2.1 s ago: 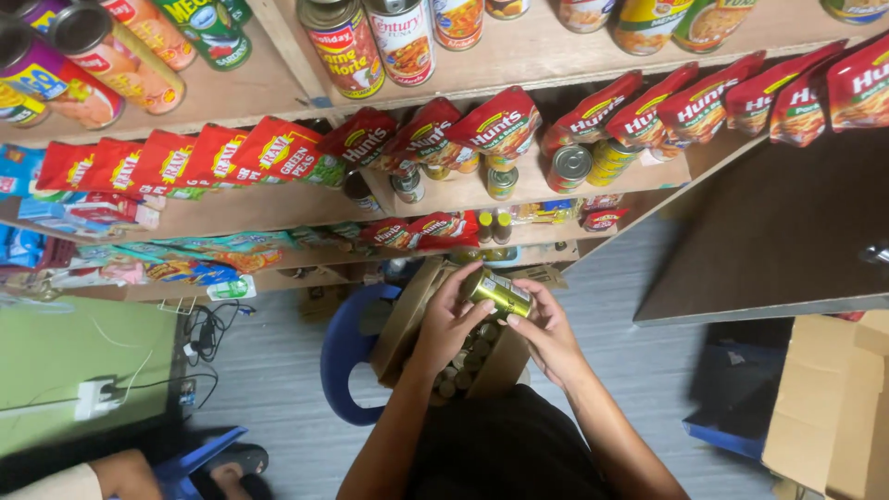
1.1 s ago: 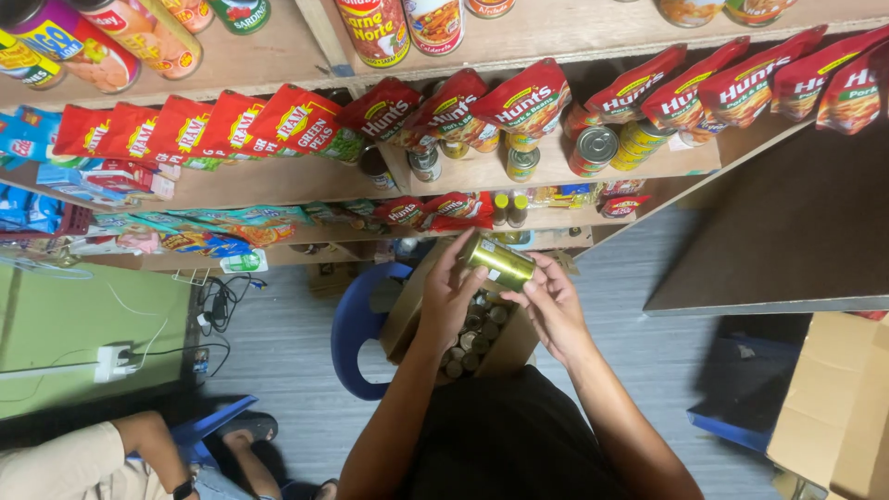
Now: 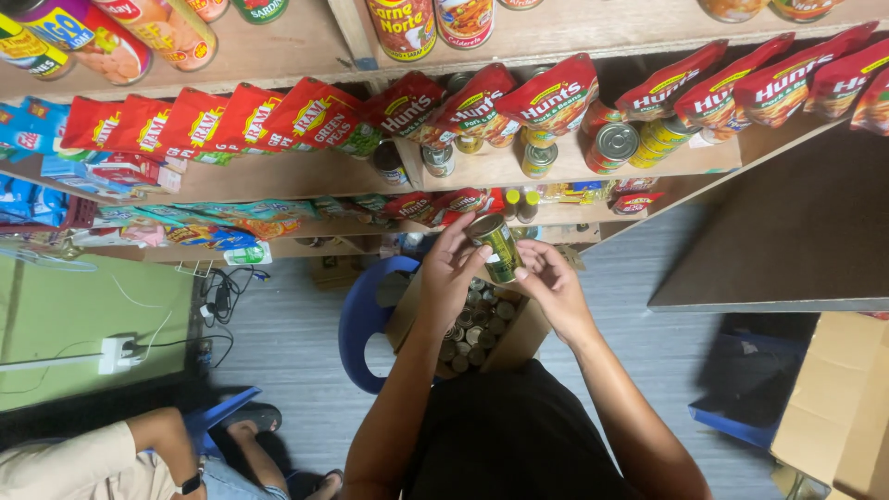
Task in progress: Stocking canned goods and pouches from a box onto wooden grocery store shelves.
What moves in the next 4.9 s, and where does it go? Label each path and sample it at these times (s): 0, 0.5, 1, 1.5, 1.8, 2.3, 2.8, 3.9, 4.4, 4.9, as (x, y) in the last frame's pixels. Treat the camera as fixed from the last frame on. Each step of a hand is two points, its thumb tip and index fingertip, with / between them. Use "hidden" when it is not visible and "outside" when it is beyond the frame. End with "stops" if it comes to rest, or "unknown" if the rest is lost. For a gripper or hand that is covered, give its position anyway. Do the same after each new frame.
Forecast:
olive-gold can: (496, 249) (475, 183) (464, 156) (457, 153) stops
white and orange can: hidden hidden hidden hidden hidden hidden hidden (574, 255) (706, 132) (705, 124)
left hand: (487, 250)/(475, 213) (439, 239)/(423, 212) (417, 272)/(409, 254) (426, 289)/(423, 274) (430, 316)/(430, 321) (478, 312)/(465, 307) (462, 305)/(449, 304) (549, 285)/(543, 232) (517, 290)/(517, 260) (514, 296)/(514, 269)
right hand: (520, 271)/(518, 243) (465, 207)/(488, 176) (456, 174)/(479, 143) (470, 201)/(490, 169) (491, 318)/(486, 313) (490, 350)/(483, 335) (508, 348)/(506, 335) (563, 276)/(589, 244) (678, 145)/(723, 133) (672, 140)/(722, 127)

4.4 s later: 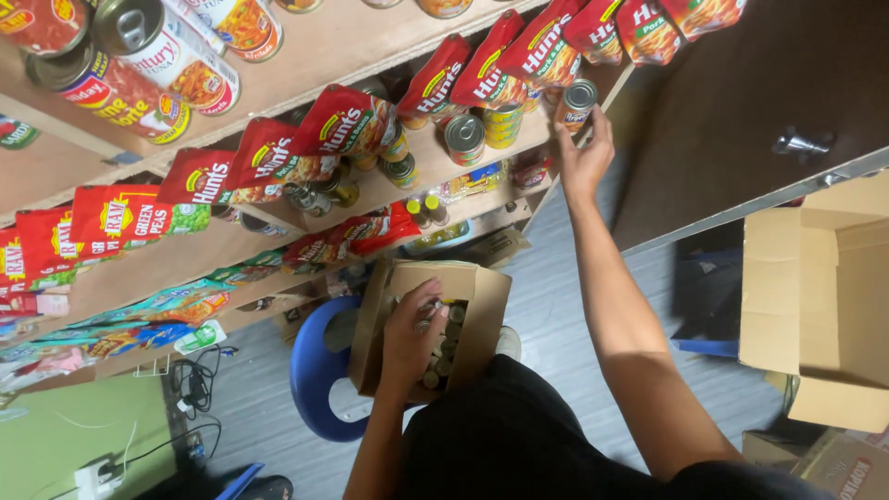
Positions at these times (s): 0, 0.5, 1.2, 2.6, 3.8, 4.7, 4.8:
yellow, blue and orange can: hidden hidden hidden hidden (458, 307) (546, 142) (542, 133)
left hand: (445, 312)/(436, 282) (445, 318)/(437, 291) (416, 338)/(410, 324) (466, 303)/(458, 295) (457, 313)/(439, 282) (439, 300)/(424, 269) (436, 310)/(423, 281)
right hand: (558, 124)/(594, 101) (553, 120)/(591, 95) (472, 327)/(467, 324) (480, 362)/(477, 353) (462, 339)/(471, 304) (527, 163)/(557, 139) (526, 154)/(558, 132)

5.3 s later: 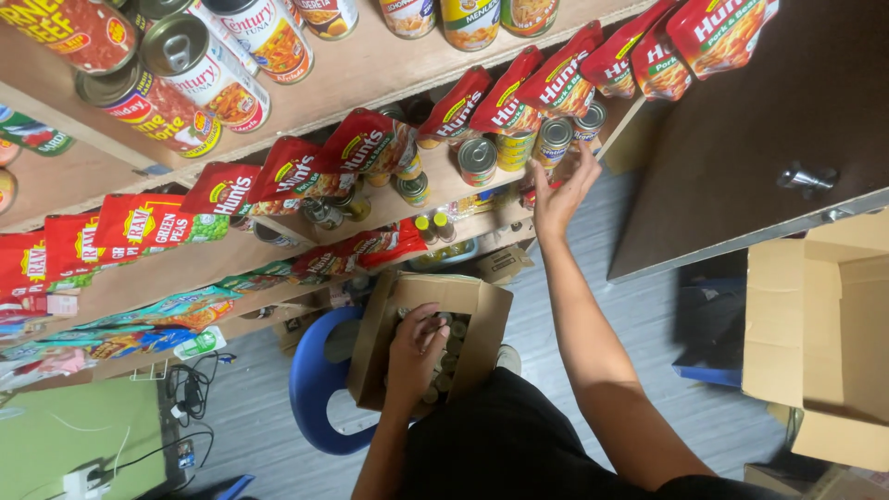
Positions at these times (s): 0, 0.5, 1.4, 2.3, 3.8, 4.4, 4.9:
yellow-orange can: hidden hidden hidden (442, 332) (585, 104) hidden hidden
left hand: (445, 331)/(437, 308) (442, 333)/(435, 313) (467, 353)/(457, 335) (428, 352)/(428, 323) (475, 311)/(468, 285) (459, 316)/(449, 294) (441, 340)/(434, 327)
right hand: (536, 159)/(583, 138) (547, 157)/(557, 132) (488, 365)/(490, 355) (487, 356)/(486, 345) (571, 109)/(583, 94) (548, 88)/(560, 77) (531, 264)/(531, 264)

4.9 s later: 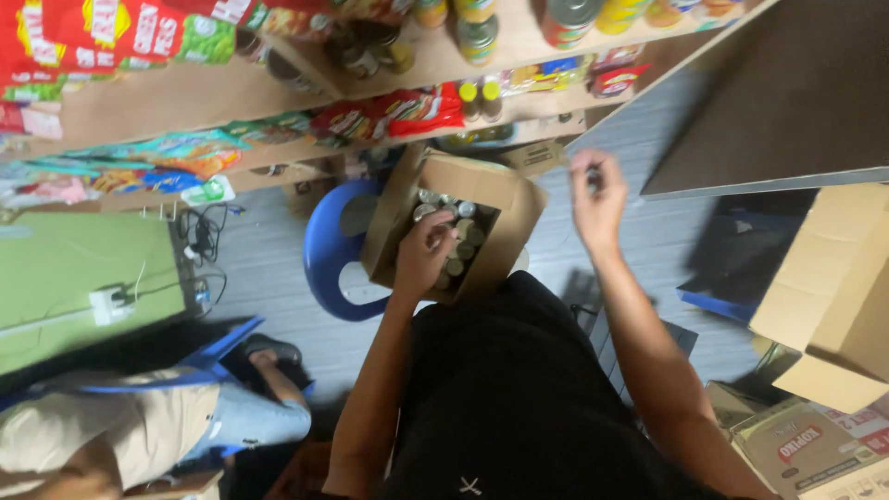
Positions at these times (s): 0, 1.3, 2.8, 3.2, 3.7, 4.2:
light blue and yellow can: hidden hidden (298, 256) (304, 233) (290, 161) hidden
left hand: (455, 231)/(449, 215) (434, 266)/(429, 260) (320, 270)/(267, 242) (312, 267)/(259, 221) (320, 178)/(252, 140) (335, 35)/(320, 26)
right hand: (576, 160)/(577, 161) (455, 277)/(450, 266) (336, 282)/(311, 241) (345, 232)/(325, 205) (339, 202)/(334, 144) (387, 214)/(381, 176)

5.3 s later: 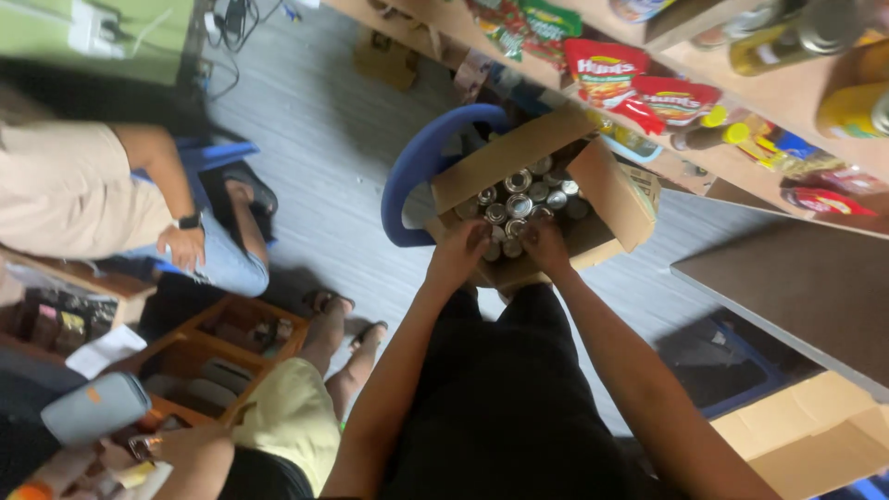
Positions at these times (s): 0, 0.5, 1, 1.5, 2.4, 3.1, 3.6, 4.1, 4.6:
yellow can with green logo: hidden hidden (524, 234) (626, 249) (829, 237) outside outside outside outside
left hand: (488, 240)/(481, 221) (470, 256)/(465, 238) (493, 260)/(489, 234) (595, 259)/(592, 220) (746, 241)/(806, 177) (841, 123)/(888, 68) (809, 124)/(870, 76) (800, 122)/(856, 78) (643, 245)/(661, 227)
right hand: (521, 237)/(523, 225) (502, 247)/(503, 233) (518, 248)/(526, 220) (607, 245)/(630, 206) (702, 229)/(758, 185) (703, 248)/(742, 227) (675, 261)/(702, 242) (661, 269)/(684, 251) (582, 280)/(593, 268)

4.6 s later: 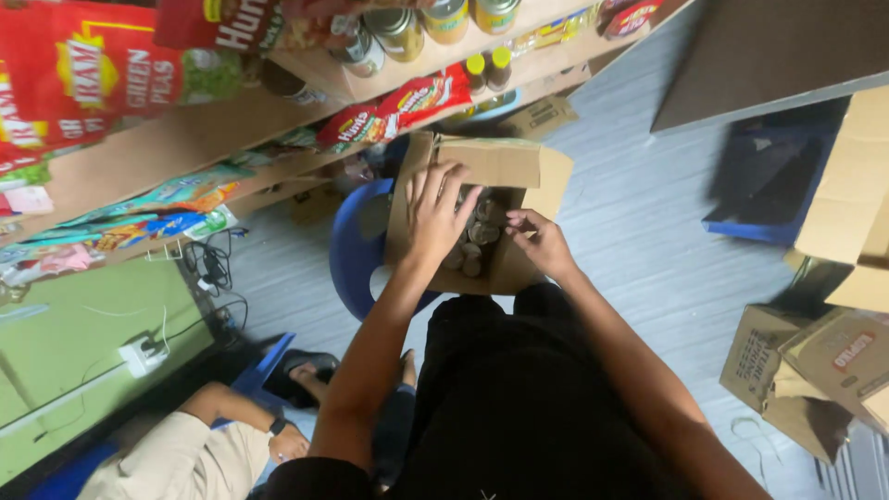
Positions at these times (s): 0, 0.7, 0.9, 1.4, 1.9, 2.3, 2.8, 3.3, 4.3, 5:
red and yellow can: hidden hidden hidden (489, 206) (527, 165) (529, 142) (539, 72) outside outside outside
left hand: (476, 189)/(465, 170) (483, 280)/(474, 262) (485, 268)/(475, 261) (477, 210)/(466, 190) (502, 170)/(492, 128) (528, 168)/(522, 101) (537, 97)/(558, 27) (517, 115)/(508, 71) (491, 160)/(477, 123) (488, 168)/(475, 132)
right hand: (510, 231)/(510, 214) (517, 279)/(514, 271) (517, 277)/(515, 269) (503, 238)/(515, 187) (540, 190)/(541, 151) (536, 179)/(550, 125) (526, 104)/(556, 41) outside (489, 19)/outside (479, 23)/outside

